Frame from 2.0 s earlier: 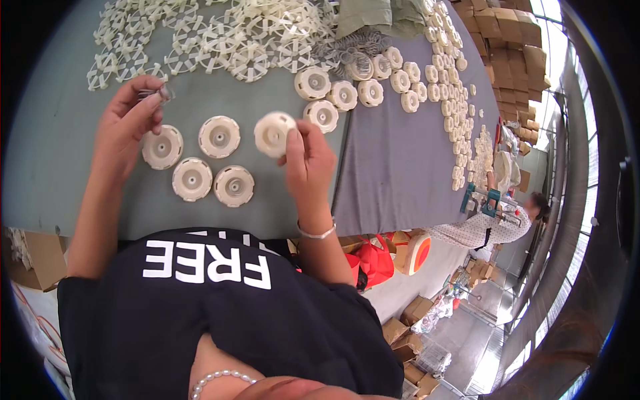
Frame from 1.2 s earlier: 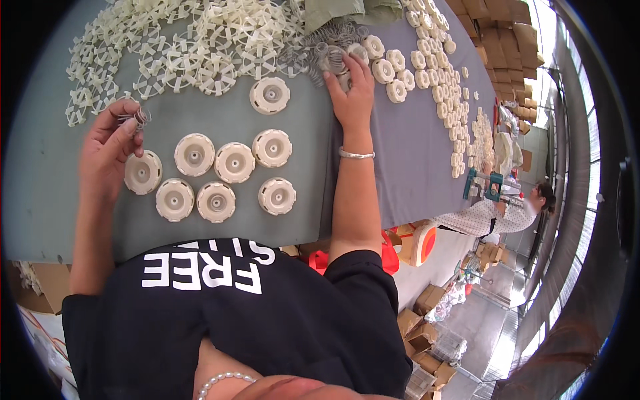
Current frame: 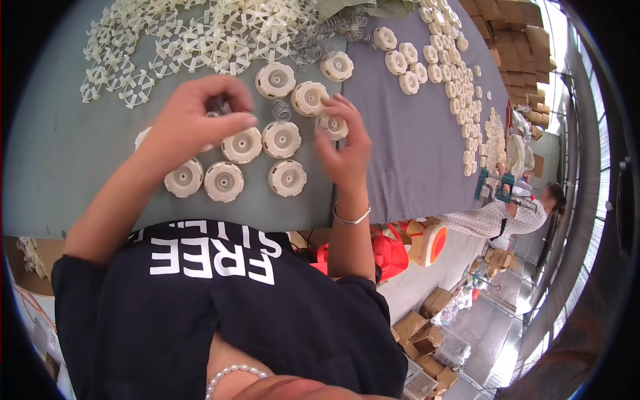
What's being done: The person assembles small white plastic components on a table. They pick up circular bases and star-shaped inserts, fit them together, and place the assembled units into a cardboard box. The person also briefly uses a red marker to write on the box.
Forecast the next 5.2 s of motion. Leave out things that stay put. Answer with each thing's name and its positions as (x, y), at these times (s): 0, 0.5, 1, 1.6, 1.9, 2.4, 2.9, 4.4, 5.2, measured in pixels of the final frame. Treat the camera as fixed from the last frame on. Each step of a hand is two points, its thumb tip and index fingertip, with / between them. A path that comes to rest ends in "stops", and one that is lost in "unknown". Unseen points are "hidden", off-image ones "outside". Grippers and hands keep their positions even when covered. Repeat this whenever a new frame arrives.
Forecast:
bunch of metal springs: (218, 106) (249, 95) (220, 101) (226, 159) (242, 143) (243, 145) (228, 163) (243, 164) (235, 141)
round white plastic base: (332, 125) (319, 133) stops
metal coil spring: (282, 111) (324, 99) (311, 95) hidden hidden hidden hidden hidden hidden
metal coil spring: hidden hidden hidden hidden hidden hidden (291, 142) (315, 116) (315, 116)
left hand: (237, 124)/(244, 107) (258, 109)/(267, 83) (222, 103)/(234, 89) (240, 131)/(243, 138) (254, 151)/(263, 133) (253, 159)/(263, 131) (248, 130)/(252, 140) (246, 162)/(257, 139) (235, 149)/(244, 124)
right hand: (322, 127)/(324, 112) (329, 103)/(328, 90) (312, 108)/(318, 91) (257, 165)/(261, 151) (264, 162)/(278, 134) (287, 146)/(294, 122) (282, 156)/(294, 126) (279, 159)/(264, 145) (256, 160)/(259, 139)

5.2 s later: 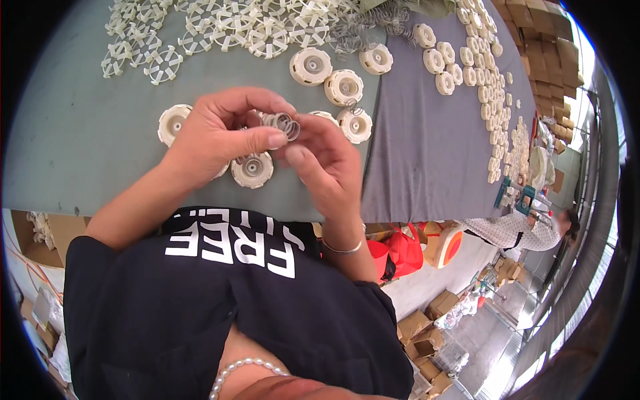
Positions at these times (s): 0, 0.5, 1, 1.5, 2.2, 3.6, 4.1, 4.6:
bunch of metal springs: (270, 126) (232, 96) (199, 114) (185, 123) (148, 164) (164, 166) (146, 144) (144, 138)
metal coil spring: hidden (288, 131) (278, 129) stops
left hand: (270, 135)/(280, 110) (242, 108)/(251, 83) (209, 94)/(219, 76) (193, 100)/(212, 80) (138, 142)/(160, 139) (153, 150)/(171, 145) (132, 149)/(152, 132) (132, 141)/(149, 129)
right hand: (290, 148)/(294, 127) (297, 134)/(291, 112) (282, 141)/(283, 131) (283, 143)/(288, 126) (239, 174)/(227, 142) (180, 184)/(165, 179) (176, 168)/(172, 148) (178, 141)/(178, 121)

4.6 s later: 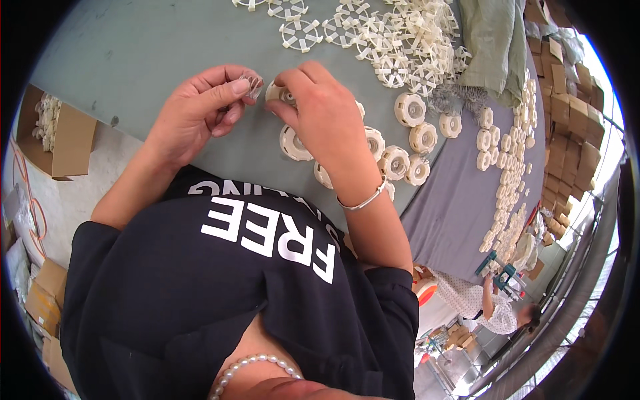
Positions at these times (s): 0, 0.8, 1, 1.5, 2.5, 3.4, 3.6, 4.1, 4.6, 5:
bunch of metal springs: (250, 86) (310, 152) (337, 181) hidden hidden hidden hidden hidden hidden hidden
round white plastic base: (281, 95) (281, 95) (281, 95) (281, 95) (281, 95) (281, 95) (294, 87) (234, 83) (230, 78) (228, 79)
white star-shaped insert: (300, 33) (300, 33) (300, 33) (300, 33) (300, 33) (300, 33) (300, 33) (292, 62) (256, 69) (232, 80)
metal coil spring: hidden (399, 198) (376, 190) (379, 194) stops
left hand: (240, 82)/(256, 81) (310, 162)/(333, 154) (338, 189)/(353, 180) (369, 214)/(372, 192) (397, 139)/(431, 133) (263, 67)/(270, 40) (284, 117)/(294, 67) (227, 113)/(243, 57) (229, 101)/(234, 53) (228, 95)/(235, 53)
right hand: (274, 108)/(287, 90) (388, 203)/(405, 191) (369, 201)/(385, 190) (382, 209)/(398, 197) (412, 161)/(425, 150) (421, 108)/(429, 100) (318, 54)/(321, 30) (301, 60)/(292, 39) (281, 94)/(264, 49) (259, 101)/(241, 64)

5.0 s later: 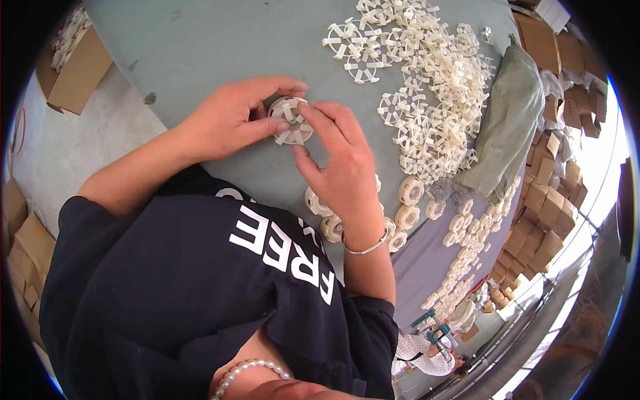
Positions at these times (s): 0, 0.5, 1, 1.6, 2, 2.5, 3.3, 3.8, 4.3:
round white plastic base: (362, 186) (362, 186) (362, 186) (362, 186) (362, 186) (362, 186) (362, 186) (350, 186) (342, 182)
round white plastic base: (318, 201) (318, 201) (318, 201) (299, 130) (299, 127) (302, 123) outside hidden hidden
white star-shaped insert: hidden hidden (372, 101) (371, 130) (368, 93) (332, 117) outside hidden hidden
white star-shaped insert: hidden hidden hidden hidden hidden hidden (399, 134) (398, 199) (349, 187)
left hand: (276, 127)/(298, 87) (276, 122)/(301, 80) (300, 194)/(334, 147) (275, 145)/(321, 104) (275, 145)/(318, 97) (277, 139)/(302, 87) (289, 95)/(307, 54) (328, 190)/(368, 170) (320, 190)/(355, 157)
right hand: (304, 148)/(306, 109) (301, 146)/(310, 106) (365, 125)/(387, 100) (364, 124)/(375, 114) (366, 106)/(386, 85) (338, 139)/(345, 99) (388, 141)/(410, 120) (378, 208)/(402, 184) (337, 204)/(357, 177)

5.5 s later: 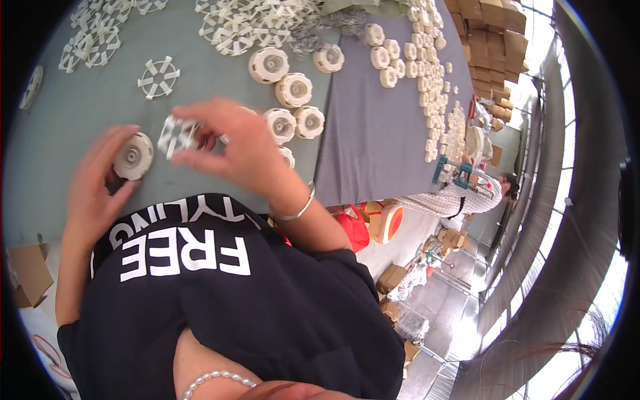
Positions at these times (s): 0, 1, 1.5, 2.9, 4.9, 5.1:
round white plastic base: (133, 156) (112, 162) hidden hidden hidden hidden
round white plastic base: (220, 138) (220, 138) (212, 133) (119, 161) (29, 137) (29, 137)
round white plastic base: (285, 158) (285, 158) (285, 158) (285, 158) (154, 153) (153, 152)
white star-shaped insert: (158, 77) (158, 77) (158, 77) (124, 157) (29, 136) (29, 136)
white star-shaped insert: (178, 136) (114, 161) hidden hidden hidden hidden
white star-shaped insert: hidden hidden hidden hidden (172, 83) (156, 96)
metal coil spring: (241, 129) (241, 129) (222, 131) hidden hidden hidden
metal coil spring: (266, 168) (266, 168) hidden hidden (153, 153) (153, 151)
left hand: (133, 176)/(142, 126) (128, 172)/(118, 125) (108, 178)/(78, 123) (129, 181)/(115, 132) (153, 179)/(155, 127) (151, 177)/(156, 125)
right hand: (180, 162)/(182, 113) (148, 176)/(133, 137) (226, 151)/(222, 110) (153, 167)/(135, 125) (197, 99)/(211, 48) (205, 94)/(222, 45)

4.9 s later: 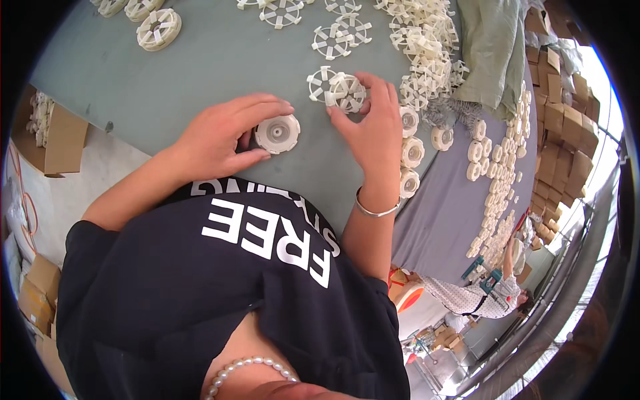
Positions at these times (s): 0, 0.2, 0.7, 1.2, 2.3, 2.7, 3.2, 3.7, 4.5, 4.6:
round white plastic base: (277, 133) (278, 132) (273, 131) (276, 127) (193, 29) stops
round white plastic base: (384, 173) (384, 173) (384, 173) (384, 173) (384, 173) (384, 173) (384, 173) (387, 173) (269, 135) (269, 135)
round white plastic base: (407, 121) (407, 121) (407, 121) (407, 121) (274, 141) (277, 137) (275, 134) (204, 68) (172, 62) (172, 62)
white star-shaped insert: (347, 92) (350, 89) (282, 138) (273, 127) (195, 25) stops
white star-shaped insert: hidden hidden (345, 89) (345, 89) (345, 89) (358, 110) (276, 136) (203, 68) (172, 60) (172, 60)
white star-shaped insert: (323, 84) (307, 86) (307, 86) (307, 86) (307, 86) (307, 86) (307, 86) (307, 86) (325, 113) (331, 123)
left hand: (257, 154)/(289, 111) (257, 150)/(291, 110) (256, 155)/(283, 102) (261, 138)/(282, 99) (266, 164)/(289, 122) (265, 152)/(285, 121) (260, 148)/(278, 108) (201, 97)/(204, 51) (249, 146)/(276, 110) (248, 143)/(275, 110)
right hand: (330, 110)/(363, 74) (343, 111)/(376, 79) (286, 166)/(298, 120) (277, 153)/(292, 111) (353, 104)/(359, 94) (348, 121)/(373, 100) (284, 163)/(284, 124) (365, 175)/(394, 158) (335, 116)/(332, 113) (342, 120)/(344, 119)

